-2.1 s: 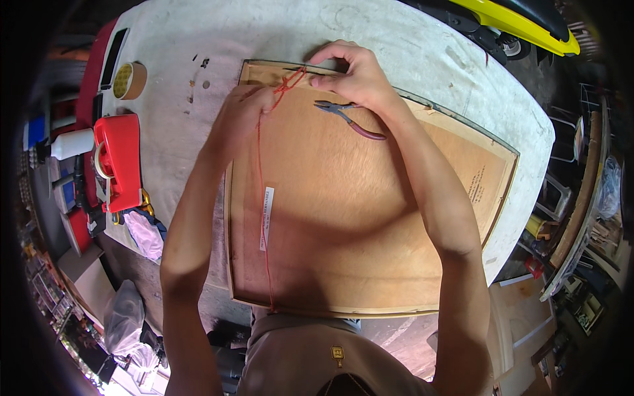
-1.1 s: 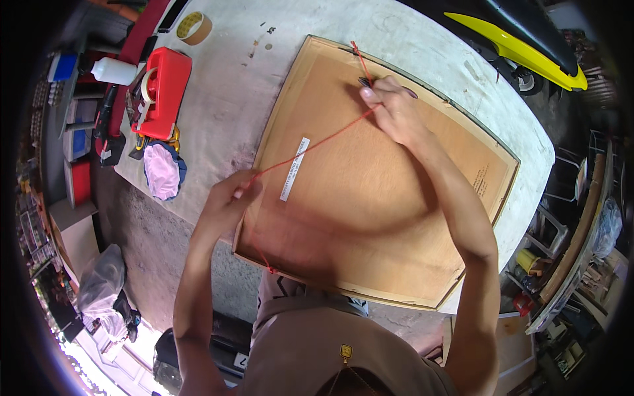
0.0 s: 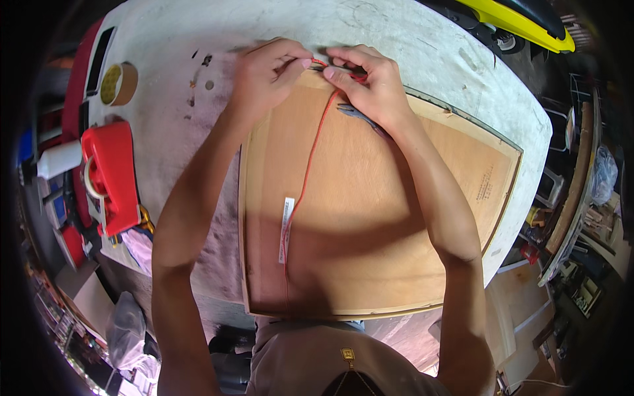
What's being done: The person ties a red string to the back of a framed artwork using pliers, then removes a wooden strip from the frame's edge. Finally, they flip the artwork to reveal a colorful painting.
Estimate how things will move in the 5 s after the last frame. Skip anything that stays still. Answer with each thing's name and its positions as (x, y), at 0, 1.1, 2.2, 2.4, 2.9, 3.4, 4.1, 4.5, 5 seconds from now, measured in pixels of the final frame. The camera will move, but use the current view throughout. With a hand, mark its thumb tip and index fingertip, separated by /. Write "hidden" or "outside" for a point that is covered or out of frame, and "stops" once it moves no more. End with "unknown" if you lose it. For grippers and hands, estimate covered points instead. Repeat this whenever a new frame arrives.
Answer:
red string: (309, 163) (291, 135) (289, 142) (285, 141) (281, 136) (282, 136) (280, 139) (289, 138) (287, 136)
left hand: (305, 62)/(304, 56) (298, 56)/(300, 50) (325, 63)/(309, 57) (318, 66)/(309, 59) (310, 56)/(297, 57) (314, 48)/(304, 52) (308, 46)/(300, 50) (309, 42)/(302, 48) (316, 37)/(305, 47)
right hand: (326, 70)/(326, 61) (310, 63)/(313, 56) (320, 66)/(328, 56) (322, 67)/(327, 60) (321, 63)/(329, 52) (323, 52)/(327, 47) (321, 46)/(323, 40) (327, 43)/(330, 41) (321, 41)/(326, 35)

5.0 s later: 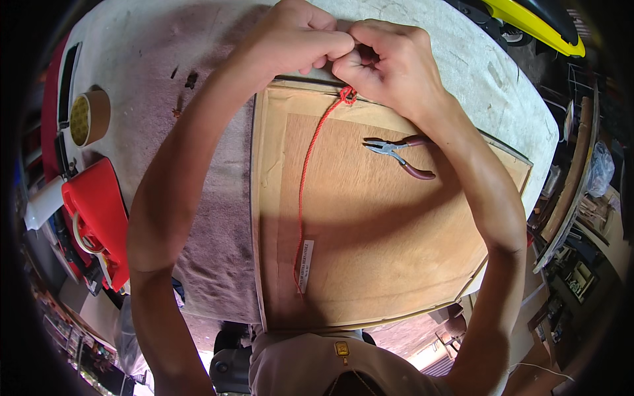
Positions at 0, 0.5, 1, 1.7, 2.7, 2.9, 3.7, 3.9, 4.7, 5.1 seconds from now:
red string: (303, 176) (304, 175) (299, 188) (216, 311) (290, 300) (297, 302) (277, 305) (266, 309) (249, 297) (242, 296)
left hand: (332, 47)/(319, 59) (328, 47)/(321, 56) (341, 99)/(332, 82) (85, 340)/(72, 308) (315, 321)/(313, 317) (314, 320)/(315, 316) (307, 324)/(313, 325) (293, 328)/(298, 326) (306, 329)/(302, 327) (312, 330)/(309, 325)
right hand: (342, 55)/(348, 47) (351, 55)/(350, 60) (389, 42)/(380, 38) (369, 105)/(373, 72) (326, 322)/(324, 318) (327, 316)/(323, 314) (315, 321)/(312, 315) (311, 324)/(306, 316) (313, 331)/(312, 326) (322, 326)/(320, 323)

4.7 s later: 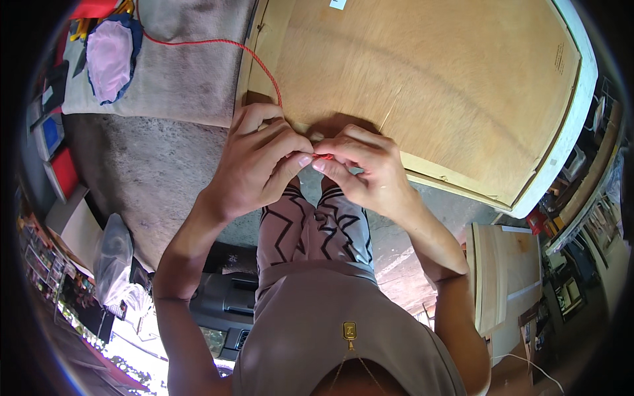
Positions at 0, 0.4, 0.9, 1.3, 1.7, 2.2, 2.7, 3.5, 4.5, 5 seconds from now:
red string: (228, 42) (216, 50) (217, 54) (222, 54) (231, 43) (225, 22) (226, 40) (185, 92) (193, 115) (180, 111)
left hand: (308, 157)/(301, 152) (319, 162)/(315, 149) (319, 157)/(313, 151) (316, 150)/(307, 145) (308, 157)/(292, 145) (294, 160)/(294, 142) (277, 141)/(265, 139) (289, 163)/(282, 150) (302, 170)/(299, 163) (301, 151)/(295, 149)
right hand: (320, 163)/(321, 149) (340, 156)/(337, 147) (327, 159)/(329, 152) (329, 154)/(328, 148) (332, 151)/(327, 140) (323, 155)/(322, 147) (331, 158)/(325, 142) (319, 149)/(315, 146) (319, 138)/(315, 104) (339, 152)/(330, 140)

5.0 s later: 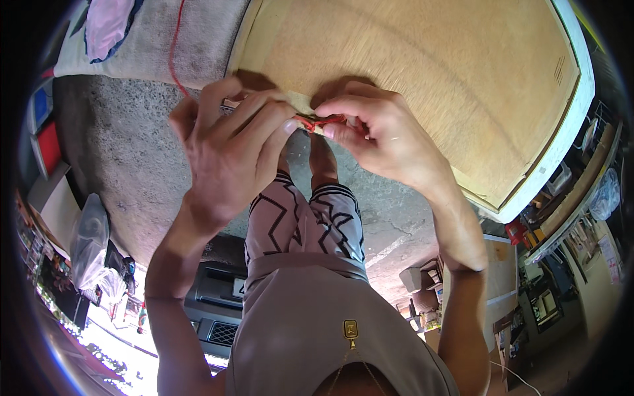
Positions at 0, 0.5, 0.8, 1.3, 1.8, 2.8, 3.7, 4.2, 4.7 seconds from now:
red string: (171, 64) (199, 61) (198, 59) (219, 96) (216, 90) (215, 112) (224, 115) (207, 116) (195, 122)
left hand: (294, 121)/(288, 118) (313, 135)/(309, 122) (312, 135)/(308, 134) (312, 142)/(302, 137) (313, 144)/(311, 133) (304, 145)/(299, 145) (306, 144)/(304, 137) (298, 136)/(296, 132) (301, 138)/(300, 131)
right hand: (334, 127)/(325, 115) (334, 133)/(326, 121) (337, 135)/(329, 123) (338, 142)/(328, 128) (331, 139)/(325, 125) (312, 135)/(309, 126) (321, 141)/(319, 129) (311, 139)/(318, 132) (310, 138)/(315, 130)

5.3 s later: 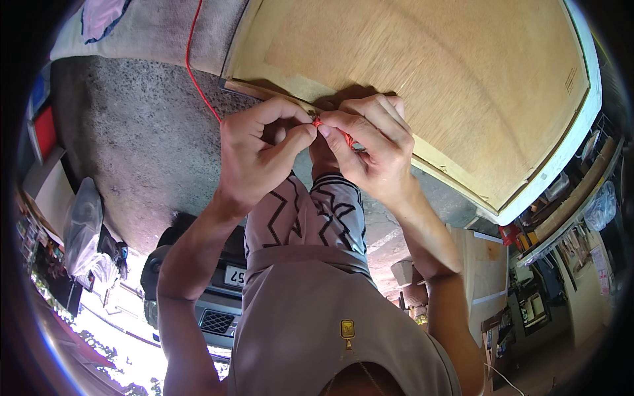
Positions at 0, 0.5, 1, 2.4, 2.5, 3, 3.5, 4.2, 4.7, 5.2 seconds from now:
red string: (205, 99) (201, 124) (200, 111) (230, 130) (217, 122) (200, 107) (215, 63) hidden hidden hidden
left hand: (309, 128)/(305, 126) (308, 131)/(301, 134) (304, 122)/(295, 127) (281, 160)/(282, 171) (266, 183)/(264, 188) (322, 121)/(323, 98) (271, 99)/(261, 117) unknown
right hand: (322, 130)/(329, 120) (322, 134)/(324, 122) (320, 136)/(323, 122) (310, 128)/(308, 113) (314, 125)/(312, 112) (326, 114)/(334, 114) (317, 118)/(347, 117) outside outside outside

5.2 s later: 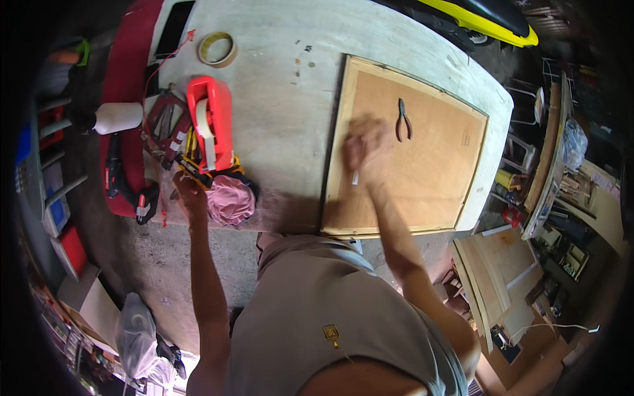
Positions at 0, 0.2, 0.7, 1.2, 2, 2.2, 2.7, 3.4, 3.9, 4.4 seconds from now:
pliers with dark red handles: (402, 119) (417, 133) (428, 130) stops
black-handled screwdriver: (185, 173) (213, 213) (400, 85) (404, 85) (403, 82) (396, 59) (395, 86) (385, 47) (392, 51) hidden
left hand: (200, 179)/(184, 173) (214, 219)/(206, 206) (383, 84)/(378, 64) (378, 71)/(375, 64) (377, 72)/(378, 58) (372, 66)/(370, 43) (321, 24)/(303, 9) (373, 76)/(372, 75) (337, 45)/(331, 39) (355, 34)/(353, 33)
right hand: (352, 147)/(356, 134) (397, 143)/(400, 132) (404, 96)/(403, 88) (407, 92)/(405, 84) (408, 89)/(405, 79) (402, 57)/(399, 51) (373, 115)/(370, 101) (382, 40)/(387, 29) (407, 86)/(406, 64) (346, 77)/(349, 56)

